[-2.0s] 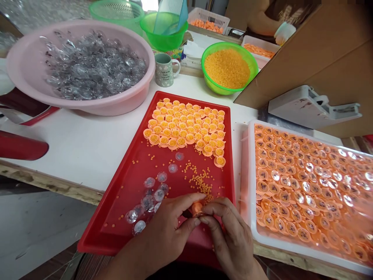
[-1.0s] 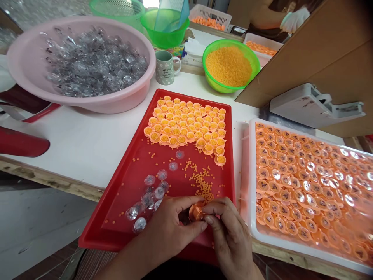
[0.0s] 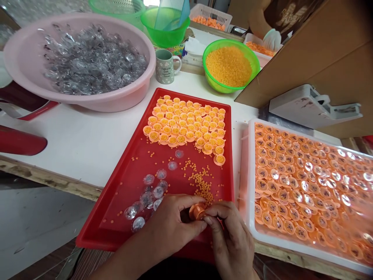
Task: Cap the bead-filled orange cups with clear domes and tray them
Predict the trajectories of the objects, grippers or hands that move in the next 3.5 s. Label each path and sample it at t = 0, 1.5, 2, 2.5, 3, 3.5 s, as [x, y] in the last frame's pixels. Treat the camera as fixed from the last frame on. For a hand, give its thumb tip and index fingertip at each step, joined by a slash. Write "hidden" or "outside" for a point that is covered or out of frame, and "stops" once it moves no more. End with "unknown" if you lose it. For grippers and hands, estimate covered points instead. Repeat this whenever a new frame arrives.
bead-filled orange cup with clear dome: [198, 212] [198, 211] [199, 207] [203, 205] [203, 202] [205, 210]
left hand: [207, 221]/[211, 222] [200, 216]/[205, 200] [199, 202]/[206, 196] [200, 198]/[206, 194] [208, 208]/[207, 195] [203, 213]/[212, 206]
right hand: [210, 214]/[206, 215] [206, 209]/[206, 214] [208, 208]/[208, 211] [208, 208]/[207, 212] [212, 205]/[212, 204] [215, 214]/[211, 207]

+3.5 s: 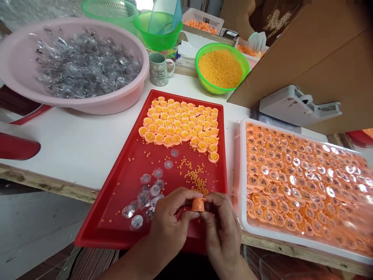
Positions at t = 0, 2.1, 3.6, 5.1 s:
bead-filled orange cup: [214, 156] [222, 157] [159, 196] [186, 195]
clear plastic dome: [175, 153] hidden [170, 155] [188, 195]
left hand: [196, 209]/[204, 201] [216, 158]/[220, 161] [167, 200]/[171, 185] [188, 188]/[190, 191]

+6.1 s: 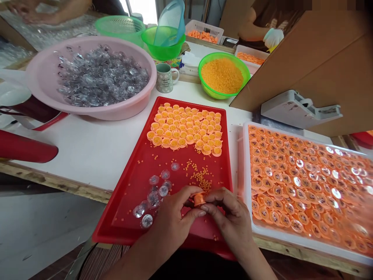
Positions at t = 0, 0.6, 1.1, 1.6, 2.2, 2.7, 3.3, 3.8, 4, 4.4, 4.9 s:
bead-filled orange cup: [199, 199] [202, 199] [202, 193] [201, 194] [200, 194] [203, 200] [205, 196] [206, 186] [216, 186] [248, 186] [257, 208]
clear plastic dome: [199, 204] [202, 203] [203, 197] [202, 197] [201, 197] [204, 203] [205, 200] [206, 190] [217, 190] [248, 188] [257, 212]
left hand: [204, 208]/[205, 193] [205, 205]/[208, 190] [203, 203]/[204, 180] [202, 202]/[203, 182] [200, 200]/[203, 185] [199, 203]/[211, 191] [201, 200]/[207, 191] [198, 191]/[197, 179] unknown
right hand: [204, 201]/[204, 203] [205, 203]/[208, 204] [207, 200]/[207, 199] [208, 199]/[206, 198] [205, 198]/[208, 199] [208, 201]/[209, 205] [208, 201]/[207, 192] [213, 193]/[213, 188] [216, 196]/[218, 188] [254, 194]/[249, 188] [257, 213]/[260, 199]

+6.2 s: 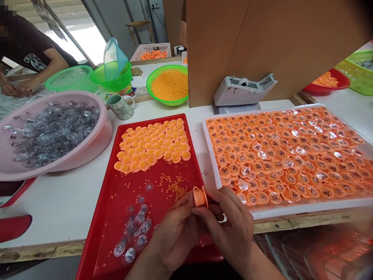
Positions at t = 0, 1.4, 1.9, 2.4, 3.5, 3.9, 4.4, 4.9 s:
bead-filled orange cup: [200, 197] [312, 163] hidden hidden hidden hidden hidden hidden
clear plastic dome: [205, 197] [313, 161] hidden hidden hidden hidden hidden hidden
bead-filled orange cup: [176, 157] hidden [177, 160] [178, 169] [144, 199] [150, 202] [168, 205] [169, 198]
clear plastic dome: [157, 230] [157, 230] [157, 230] [157, 230] [154, 235] [167, 216] [171, 209] [171, 210]
right hand: [200, 206]/[203, 192] [315, 153]/[311, 159] unknown

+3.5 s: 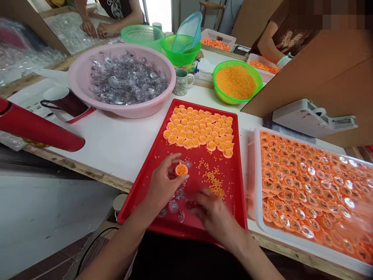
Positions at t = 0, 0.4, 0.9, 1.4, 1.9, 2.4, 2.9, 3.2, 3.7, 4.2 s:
bead-filled orange cup: [181, 170] [186, 175] [216, 181] [219, 174] [215, 174] [213, 173] [216, 176] [218, 179] [223, 181] [227, 179]
clear plastic dome: [190, 205] [207, 194] [222, 190] [222, 190] [218, 188] [222, 188] [225, 188] [226, 187] stops
left hand: [186, 173]/[183, 158] [191, 180]/[191, 165] [219, 190]/[216, 175] [219, 184]/[217, 171] [216, 181]/[212, 169] [213, 182]/[212, 170] [218, 186]/[216, 173] [219, 189]/[218, 176] [222, 194]/[225, 180] [221, 189]/[231, 176]
right hand: [197, 204]/[192, 207] [207, 191]/[205, 190] [222, 191]/[220, 187] [221, 192]/[223, 190] [219, 192]/[219, 191] [223, 191]/[221, 188] [227, 187]/[228, 188] [228, 188]/[223, 183] [224, 186]/[222, 185] [228, 188]/[229, 189]

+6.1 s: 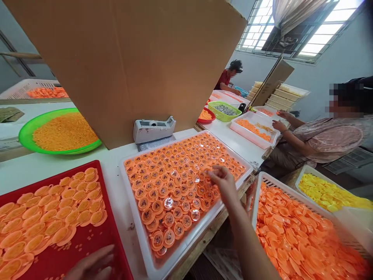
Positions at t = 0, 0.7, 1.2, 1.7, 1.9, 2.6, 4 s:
bead-filled orange cup: hidden [48, 252] outside outside outside hidden outside

